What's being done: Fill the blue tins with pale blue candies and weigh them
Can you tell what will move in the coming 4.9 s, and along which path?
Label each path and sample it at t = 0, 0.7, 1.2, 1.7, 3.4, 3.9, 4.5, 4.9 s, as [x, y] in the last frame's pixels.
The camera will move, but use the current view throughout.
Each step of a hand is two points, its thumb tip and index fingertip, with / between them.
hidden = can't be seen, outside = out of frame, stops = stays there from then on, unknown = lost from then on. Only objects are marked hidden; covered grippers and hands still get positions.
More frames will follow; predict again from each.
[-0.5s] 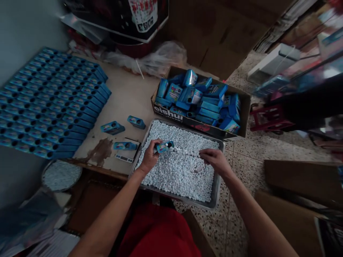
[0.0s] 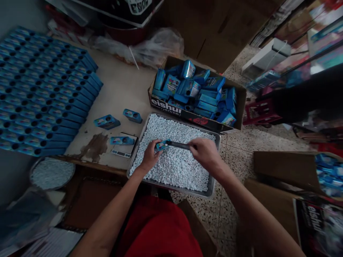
narrow metal scoop: [180, 145] [173, 146] [177, 147] [200, 148] [189, 164] [178, 152] [184, 154] [173, 148]
blue candy tin: [161, 146] [146, 152] [159, 149] [155, 148] hidden [115, 99] stops
blue candy tin: [190, 88] [190, 88] [190, 88] [190, 88] [190, 88] [192, 85] [162, 144] [158, 144]
left hand: [162, 150]/[161, 143] [149, 156]/[145, 148] [157, 154]/[158, 146] [156, 152]/[153, 145] unknown
right hand: [195, 147]/[190, 147] [181, 149]/[180, 149] [187, 147]/[183, 148] [206, 151]/[203, 152] [193, 165]/[191, 167] [190, 157]/[187, 157] [199, 160]/[195, 159] [181, 149]/[177, 150]

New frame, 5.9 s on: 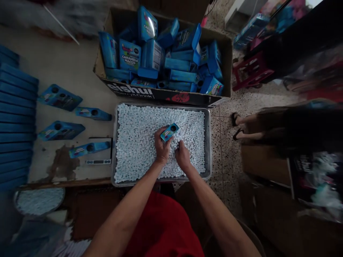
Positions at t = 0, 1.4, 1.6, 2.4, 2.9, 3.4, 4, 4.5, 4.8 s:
narrow metal scoop: [178, 143] [183, 145] [179, 141] [166, 147] [176, 143] [163, 146] [163, 142] [170, 141] [188, 146]
blue candy tin: [169, 132] [154, 128] [160, 130] [150, 137] [138, 143] [131, 148] [141, 144] [117, 126] [69, 86]
left hand: [171, 137]/[165, 130] [154, 130]/[149, 123] [161, 134]/[156, 126] [148, 141]/[146, 134] [138, 147]/[135, 139] [129, 152]/[126, 144] [141, 147]/[142, 139] [118, 131]/[112, 121] [79, 94]/[69, 84]
right hand: [179, 150]/[179, 144] [184, 150]/[182, 149] [179, 147]/[178, 144] [175, 156]/[174, 155] [181, 146]/[179, 145] [179, 151]/[176, 149] [180, 144]/[174, 143] [181, 148]/[179, 147] [200, 152]/[197, 151]

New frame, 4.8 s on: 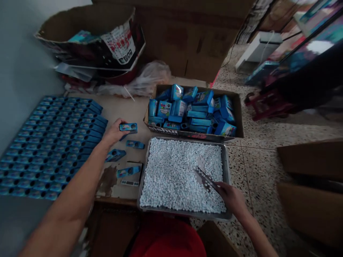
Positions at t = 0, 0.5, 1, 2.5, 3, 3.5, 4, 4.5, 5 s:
narrow metal scoop: [207, 178] [187, 174] [188, 171] [211, 157] [197, 175] [187, 174] [195, 172] [193, 176] [190, 171]
blue candy tin: [128, 128] [133, 134] stops
blue candy tin: [197, 114] [197, 114] [191, 118] [168, 152] [178, 162] [171, 166] [172, 162] [181, 161] [172, 158]
left hand: [132, 133]/[128, 126] [189, 124]/[190, 114] [183, 122]/[185, 116] [171, 156]/[167, 148] [176, 165]/[174, 159] [164, 170]/[169, 162] [170, 166]/[171, 160] [184, 166]/[178, 159] [173, 161]/[171, 154]
right hand: [219, 187]/[215, 185] [191, 178]/[188, 177] [200, 181]/[196, 178] [212, 172]/[210, 170] [198, 180]/[196, 177] [200, 185]/[194, 182] [208, 182]/[205, 180] [195, 181]/[192, 177] [200, 184]/[198, 180]

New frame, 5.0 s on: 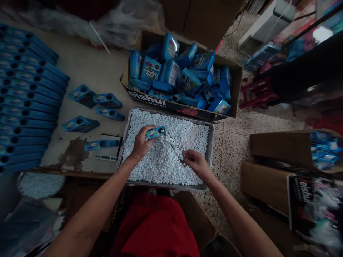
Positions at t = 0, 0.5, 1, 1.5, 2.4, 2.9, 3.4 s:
narrow metal scoop: [174, 148] [166, 142] [193, 158] [169, 147] [185, 158] [200, 157] [181, 156]
blue candy tin: [156, 133] [154, 135] [150, 139] [142, 144] [140, 152] [109, 135] [67, 110]
left hand: [156, 137]/[154, 129] [150, 139]/[153, 132] [147, 143]/[145, 135] [139, 151]/[139, 144] [141, 161]/[138, 153] unknown
right hand: [183, 160]/[182, 157] [176, 151]/[175, 149] [204, 161]/[201, 161] [179, 153]/[178, 151] [195, 162]/[193, 160] [211, 167]/[207, 165] [181, 165]/[179, 157]

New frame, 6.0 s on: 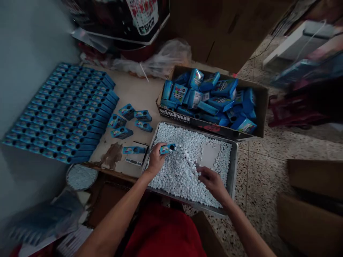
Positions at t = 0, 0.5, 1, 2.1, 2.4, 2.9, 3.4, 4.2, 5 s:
narrow metal scoop: [189, 159] [186, 163] [207, 175] [203, 166] [198, 160] [187, 161] [207, 167] [191, 166] [190, 167]
blue candy tin: [168, 149] [173, 155] [167, 151] [167, 155] [163, 157] [165, 156] [161, 163] [113, 146] [113, 146]
left hand: [165, 153]/[165, 146] [166, 160]/[173, 154] [169, 157]/[169, 150] [170, 161]/[169, 154] [163, 162]/[162, 154] [165, 161]/[166, 154] [164, 169]/[162, 161] unknown
right hand: [199, 176]/[196, 172] [199, 173]/[195, 173] [218, 182]/[212, 179] [222, 176]/[217, 174] [204, 167]/[201, 164] [201, 171]/[198, 168] [223, 178]/[218, 176] [194, 172]/[188, 169] [199, 181]/[196, 179]

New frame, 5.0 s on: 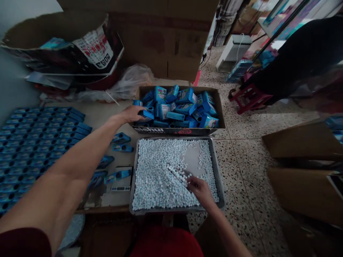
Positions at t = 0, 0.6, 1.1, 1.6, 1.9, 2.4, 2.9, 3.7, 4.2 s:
narrow metal scoop: [178, 175] [178, 174] [165, 167] [190, 164] [183, 168] [179, 167] [181, 168] [170, 169] [169, 172]
blue candy tin: [146, 114] [157, 166] [154, 166] [156, 160] [171, 158] [163, 160] [164, 162] [146, 174] [155, 174]
left hand: [145, 117]/[143, 112] [153, 163]/[152, 164] [150, 176]/[143, 163] [158, 162]/[153, 157] [173, 161]/[167, 156] [161, 164]/[161, 157] [161, 168]/[162, 160] [147, 179]/[143, 172] [154, 180]/[153, 172]
right hand: [189, 186]/[186, 184] [193, 183]/[190, 182] [176, 170]/[173, 171] [195, 178]/[193, 177] [185, 174]/[183, 173] [194, 178]/[189, 176] [195, 176]/[191, 176] [182, 170]/[180, 169] [179, 170]/[176, 173]

